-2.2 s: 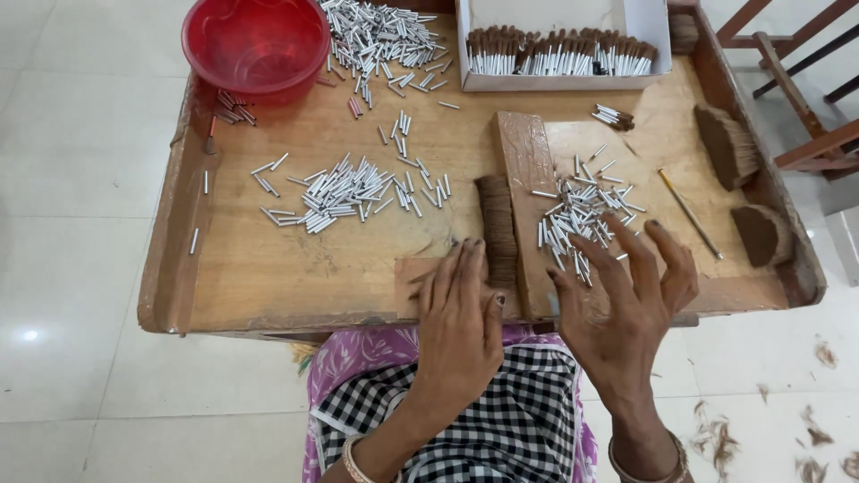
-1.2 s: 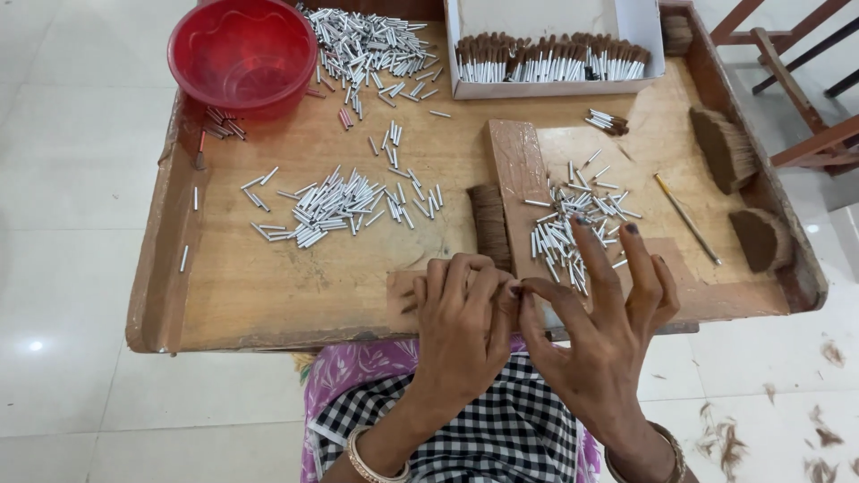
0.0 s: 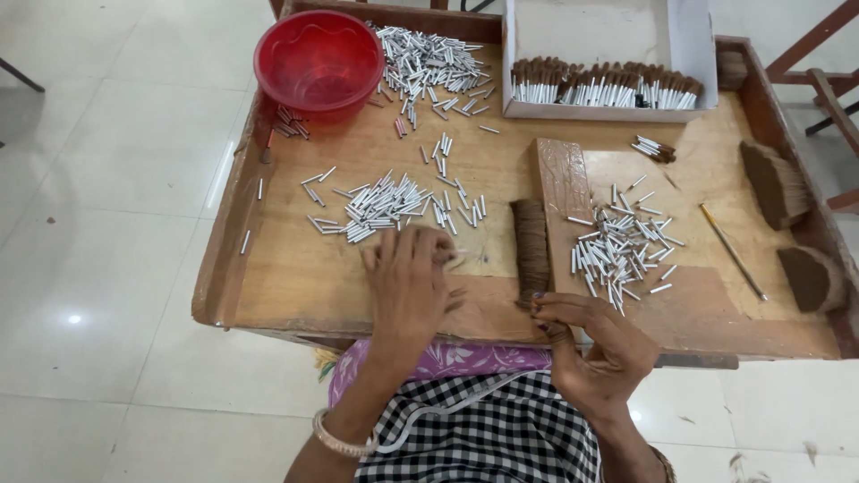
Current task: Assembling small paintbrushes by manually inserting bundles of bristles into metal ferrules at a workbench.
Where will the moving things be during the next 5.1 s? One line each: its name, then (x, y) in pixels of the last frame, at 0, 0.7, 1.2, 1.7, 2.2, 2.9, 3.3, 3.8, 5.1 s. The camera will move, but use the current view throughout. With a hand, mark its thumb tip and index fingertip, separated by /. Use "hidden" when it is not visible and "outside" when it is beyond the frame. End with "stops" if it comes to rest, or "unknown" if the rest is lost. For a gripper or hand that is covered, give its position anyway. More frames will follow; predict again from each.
small tuft of brown bristles: (528, 306) (455, 285) (456, 279) (453, 281) (458, 285) (466, 291) (488, 326) (504, 335) (523, 331)
left hand: (449, 269)/(442, 249) (407, 308)/(407, 277) (451, 341)/(421, 287) (453, 342)/(413, 278) (465, 359)/(430, 293) (441, 315)/(420, 262) (481, 320)/(479, 323) (499, 338)/(497, 333) (492, 326)/(492, 326)
right hand: (557, 313)/(549, 307) (480, 297)/(457, 270) (486, 316)/(476, 266) (483, 302)/(469, 250) (478, 318)/(480, 263) (492, 287)/(481, 275) (499, 327)/(499, 291) (531, 327)/(519, 322) (538, 326)/(526, 322)

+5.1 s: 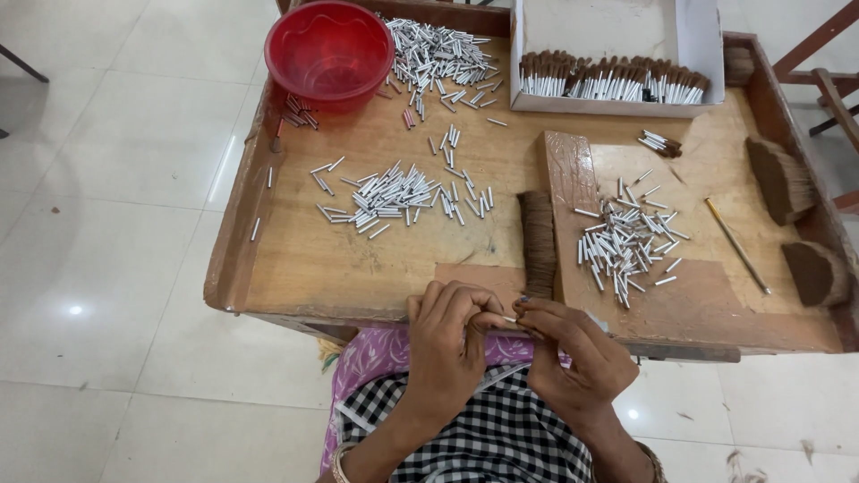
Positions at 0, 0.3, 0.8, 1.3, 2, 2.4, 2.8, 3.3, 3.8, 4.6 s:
small tuft of brown bristles: (525, 323) (514, 322) (497, 317) (489, 318) (466, 298) (475, 305) hidden hidden hidden hidden
small silver ferrule: (509, 319) (502, 319) (489, 317) (479, 317) (449, 299) (458, 306) (454, 303) (442, 292) (482, 319) (537, 341)
left hand: (494, 318)/(494, 318) (479, 315)/(482, 310) (481, 308)/(473, 303) (473, 322)/(481, 308) (433, 299)/(434, 295) (447, 306)/(446, 301) (443, 304)/(442, 300) (431, 292)/(428, 287) (466, 318)/(470, 314) (514, 334)/(522, 338)
right hand: (540, 318)/(528, 314) (529, 317)/(523, 308) (522, 321)/(509, 305) (511, 309)/(501, 308) (485, 296)/(475, 281) (502, 296)/(486, 293) (506, 293)/(490, 288) (487, 302)/(466, 264) (504, 316)/(496, 308) (559, 343)/(554, 335)

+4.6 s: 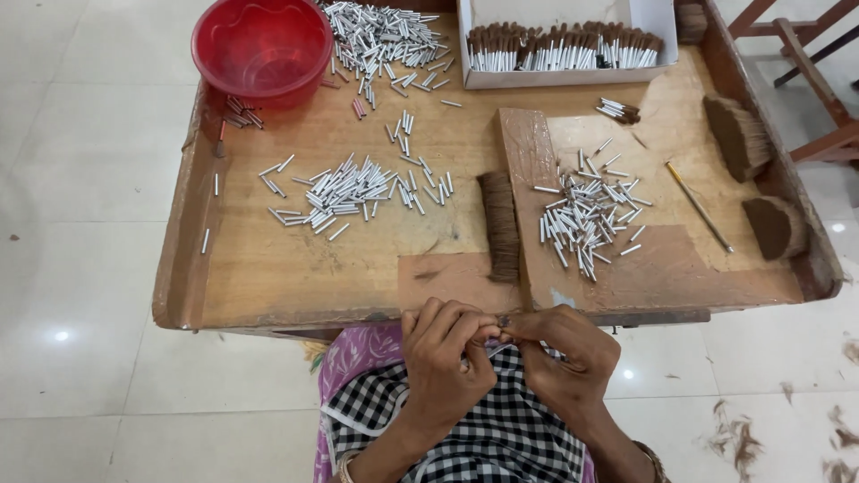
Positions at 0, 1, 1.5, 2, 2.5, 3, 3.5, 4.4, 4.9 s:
small tuft of brown bristles: hidden hidden (515, 255) (530, 289) (484, 300) (470, 292) (498, 313) (483, 304) (489, 289)
small silver ferrule: hidden hidden hidden hidden hidden (452, 291) (483, 310) (468, 303) (458, 302)
left hand: (478, 324)/(485, 327) (491, 275)/(474, 226) (504, 250)/(497, 229) (519, 285)/(515, 282) (469, 304)/(466, 300) (438, 287)/(432, 286) (464, 307)/(468, 309) (448, 300)/(445, 302) (445, 302)/(445, 299)
right hand: (524, 327)/(516, 321) (510, 253)/(512, 245) (527, 268)/(528, 253) (556, 291)/(542, 280) (521, 299)/(499, 285) (486, 299)/(480, 292) (524, 302)/(505, 298) (498, 307)/(486, 279) (519, 296)/(506, 283)

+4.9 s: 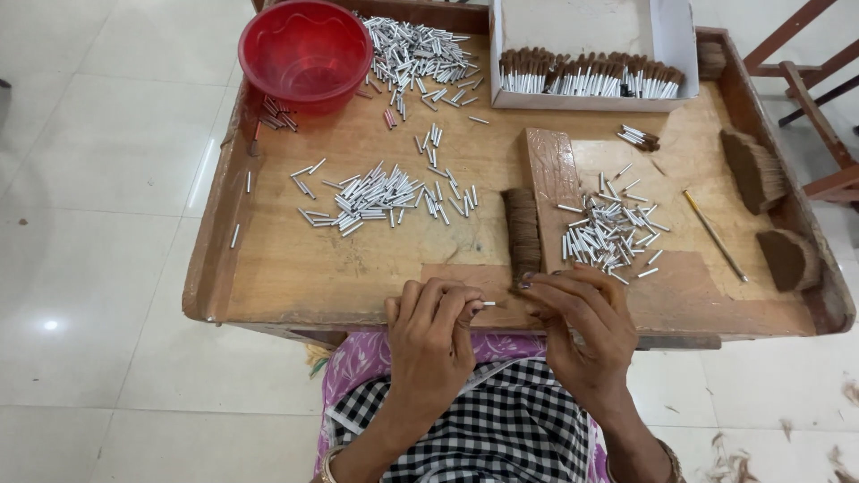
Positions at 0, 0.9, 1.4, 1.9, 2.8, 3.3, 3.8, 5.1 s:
small silver ferrule: (487, 303) (487, 313) (420, 288) (440, 298) (505, 333) hidden hidden hidden
small tuft of brown bristles: hidden hidden hidden hidden hidden hidden (543, 268) (507, 307)
left hand: (475, 303)/(475, 300) (464, 317)/(473, 307) (408, 293)/(412, 283) (426, 298)/(423, 294) (486, 328)/(494, 329) (529, 314)/(516, 258) (529, 279)/(526, 260) (397, 227)/(383, 219)
right hand: (546, 301)/(537, 287) (536, 303)/(524, 292) (507, 293)/(492, 287) (473, 303)/(455, 281) (524, 333)/(517, 329) (541, 278)/(545, 264) (550, 283)/(553, 274) (530, 306)/(512, 296)

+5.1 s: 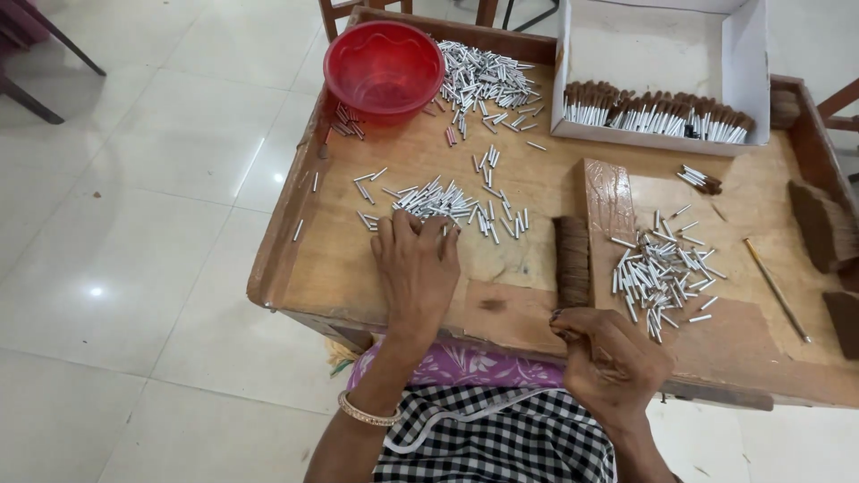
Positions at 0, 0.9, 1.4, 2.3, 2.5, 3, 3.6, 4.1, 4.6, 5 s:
long stack of brown bristles: (573, 263) (573, 263) (573, 263) (573, 263) (573, 263) (573, 263) (577, 266) (568, 286) stops
small tuft of brown bristles: (557, 326) (574, 343) (564, 336) (570, 343) hidden hidden hidden hidden hidden hidden
small silver ferrule: hidden (544, 339) (535, 336) (545, 344) (550, 356) (565, 366) (658, 170) stops
left hand: (456, 234)/(443, 224) (533, 331)/(541, 331) (519, 329)/(530, 320) (528, 338)/(542, 332) (540, 346)/(554, 345) (549, 358)/(566, 353) (544, 258)/(554, 224) (536, 250)/(556, 215) (547, 269)/(566, 231) (588, 298)/(589, 259)
right hand: (580, 329)/(564, 316) (598, 338)/(587, 333) (569, 346)/(567, 325) (574, 341)/(577, 336) (585, 349)/(580, 348) (607, 364)/(601, 361) (586, 243)/(580, 221) (579, 308)/(582, 278) (584, 330)/(597, 300) (592, 313)/(596, 308)

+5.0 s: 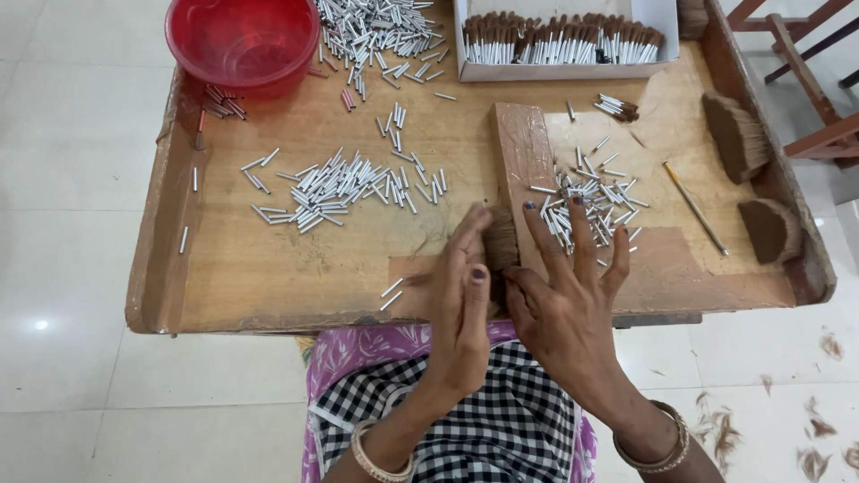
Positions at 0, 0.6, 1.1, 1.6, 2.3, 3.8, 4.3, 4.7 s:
small silver ferrule: (391, 301) (391, 301) (391, 301) (391, 301) (472, 351) (497, 365) hidden hidden
small tuft of brown bristles: hidden (519, 297) (519, 325) (481, 343) (479, 355) (500, 370) hidden hidden
left hand: (495, 277)/(495, 231) (504, 285)/(501, 261) (506, 325)/(502, 318) (448, 354)/(439, 346) (459, 351)/(449, 355) (479, 357)/(474, 365) (456, 289)/(468, 236) (488, 294)/(492, 261)
right hand: (513, 284)/(517, 277) (530, 306)/(536, 293) (549, 323)/(534, 310) (500, 338)/(490, 337) (493, 351)/(485, 349) (530, 359)/(513, 357) (509, 304)/(517, 299) (505, 288)/(509, 280)

